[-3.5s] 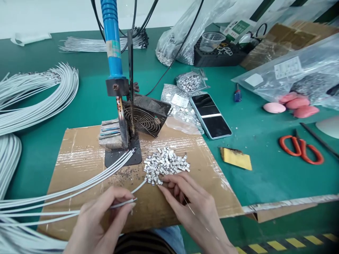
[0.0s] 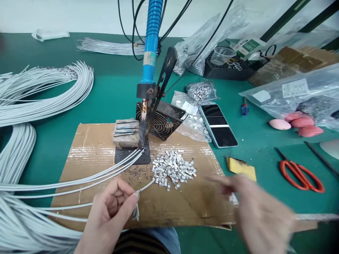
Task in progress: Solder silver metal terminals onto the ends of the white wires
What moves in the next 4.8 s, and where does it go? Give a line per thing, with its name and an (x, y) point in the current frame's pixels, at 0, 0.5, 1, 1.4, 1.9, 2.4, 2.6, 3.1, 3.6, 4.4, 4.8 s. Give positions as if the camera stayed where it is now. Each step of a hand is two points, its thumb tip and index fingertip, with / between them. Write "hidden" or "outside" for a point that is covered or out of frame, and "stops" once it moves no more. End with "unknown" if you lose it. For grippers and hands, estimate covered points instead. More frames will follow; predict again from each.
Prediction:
white wire: (130, 198) (131, 199) (131, 206) (123, 214) (128, 207) (128, 214) (129, 215) (133, 203) (131, 200) (128, 205) (132, 206)
thin solder wire: hidden (175, 211) (179, 210) (183, 216) (169, 218) (203, 217) (216, 216) (245, 215) (239, 212) (184, 213) (180, 211)
small silver terminal: hidden hidden hidden hidden hidden hidden hidden hidden (192, 174) (148, 203) (150, 204)
left hand: (144, 189)/(134, 204) (145, 194)/(132, 207) (150, 201)/(135, 210) (140, 200)/(140, 210) (146, 193)/(139, 201) (154, 207)/(143, 210) (154, 208)/(143, 212) (150, 196)/(141, 200) (150, 193)/(142, 197) (147, 193)/(144, 201) (143, 195)/(146, 204)

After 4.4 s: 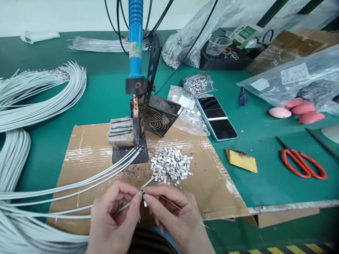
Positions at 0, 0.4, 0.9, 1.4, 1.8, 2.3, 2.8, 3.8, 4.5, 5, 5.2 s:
white wire: (125, 207) (129, 208) (127, 209) (132, 203) (127, 201) (125, 206) (124, 207) (127, 202) (126, 187) (125, 177) (125, 175)
thin solder wire: (182, 211) (178, 209) (181, 217) (174, 230) (182, 205) (184, 206) (185, 204) (185, 207) (166, 185) (169, 187) (167, 185)
small silver terminal: (145, 203) (148, 204) (145, 202) (141, 201) (150, 196) (151, 199) (147, 195) (149, 193) (144, 175) (143, 165) (142, 163)
left hand: (145, 193)/(142, 201) (141, 195)/(144, 204) (141, 191)/(139, 202) (143, 190)/(137, 201) (145, 188)/(134, 199) (147, 192)/(136, 201) (146, 194)/(138, 202) (149, 196)/(142, 200) (141, 178)/(138, 185) (140, 168)/(138, 174) (139, 167)/(137, 172)
right hand: (144, 196)/(138, 196) (148, 193)/(140, 199) (145, 194)/(140, 200) (142, 196)/(137, 199) (148, 188)/(146, 193) (148, 190)/(147, 195) (148, 186)/(146, 192) (154, 185)/(146, 181) (169, 178)/(170, 192) (155, 172)/(157, 183) (154, 170)/(156, 181)

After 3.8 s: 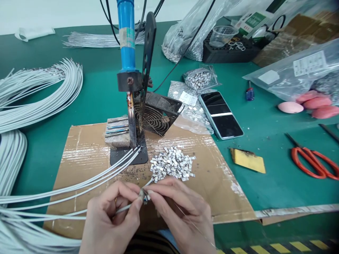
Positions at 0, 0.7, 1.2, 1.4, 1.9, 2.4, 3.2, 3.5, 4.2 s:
white wire: (124, 208) (123, 192) (122, 180) (121, 179) (121, 177) (117, 165) stops
thin solder wire: (185, 215) (166, 189) (168, 192) (166, 189) (167, 186) (164, 175) (164, 173) (164, 173) (166, 176)
small silver terminal: (147, 198) (143, 179) (141, 167) (140, 165) (140, 163) (136, 152) stops
left hand: (147, 201)/(140, 206) (139, 181)/(135, 188) (138, 171)/(135, 177) (137, 170)/(134, 175) (137, 168)/(135, 172) (133, 154)/(130, 157) (131, 152)/(130, 154) (130, 154)/(128, 156) (131, 153)/(128, 156)
right hand: (152, 189)/(144, 185) (168, 182)/(169, 197) (154, 175)/(156, 188) (153, 173)/(154, 186) (151, 170)/(154, 181) (147, 158)/(149, 169) (147, 157)/(151, 169) (147, 156)/(150, 168) (146, 157)/(148, 168)

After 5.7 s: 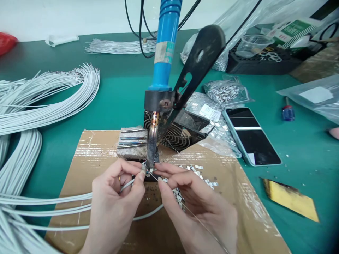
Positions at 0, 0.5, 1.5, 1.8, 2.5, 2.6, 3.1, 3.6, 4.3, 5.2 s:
white wire: (127, 185) (127, 185) (128, 185) (128, 184) (129, 184) (129, 184) (128, 184) (129, 185) (129, 187) (146, 232)
thin solder wire: (190, 212) (191, 213) (193, 216) (194, 219) (196, 221) (196, 220) (197, 221) (195, 218) (200, 226) hidden
left hand: (145, 172)/(143, 176) (145, 173)/(143, 178) (145, 172)/(143, 179) (145, 172)/(144, 179) (146, 174)/(144, 180) (146, 173)/(144, 180) (144, 172)/(143, 178) (144, 173)/(145, 179) (144, 174)/(144, 179) (138, 227)/(143, 236)
right hand: (161, 180)/(163, 193) (161, 179)/(163, 193) (160, 178)/(161, 192) (160, 179)/(161, 192) (160, 179)/(161, 193) (160, 180)/(161, 192) (159, 179)/(161, 193) (159, 180)/(161, 190) (157, 179)/(159, 192) (289, 218)/(230, 207)

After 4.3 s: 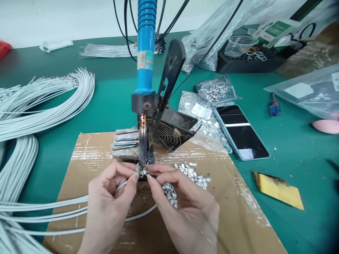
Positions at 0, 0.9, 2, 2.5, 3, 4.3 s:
white wire: (122, 186) (141, 229) (135, 223) (140, 199) stops
white wire: hidden hidden hidden (146, 210) (144, 227) (132, 237)
thin solder wire: (190, 219) hidden outside outside outside hidden
small silver terminal: (145, 172) hidden hidden (152, 187) stops
small silver terminal: hidden hidden hidden (187, 215) (166, 233) (167, 233)
left hand: (139, 173)/(138, 179) (135, 226)/(140, 234) (140, 211)/(143, 209) (139, 211)/(145, 210) (153, 222)/(147, 231) (154, 227)/(144, 241)
right hand: (151, 177)/(152, 189) (273, 207)/(222, 201) (182, 211)/(181, 212) (189, 213)/(188, 212) (165, 224)/(163, 232) (174, 220)/(163, 221)

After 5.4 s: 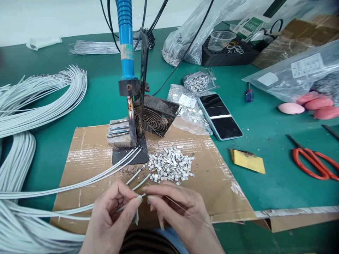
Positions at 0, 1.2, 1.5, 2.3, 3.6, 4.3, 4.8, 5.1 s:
thin solder wire: (183, 208) (182, 215) (173, 218) (192, 212) (181, 204) (177, 217) (178, 215) (180, 209)
small silver terminal: (149, 201) (145, 200) (143, 196) (157, 194) (146, 199) (145, 200) (144, 197) (146, 197)
left hand: (147, 192)/(136, 207) (143, 192)/(140, 204) (145, 189)/(139, 197) stops
right hand: (148, 195)/(142, 194) (141, 195)/(141, 203) (144, 193)/(138, 198) (159, 192)/(150, 191) (146, 193)/(140, 191) (146, 193)/(141, 196) (144, 193)/(140, 194) (147, 192)/(144, 196)

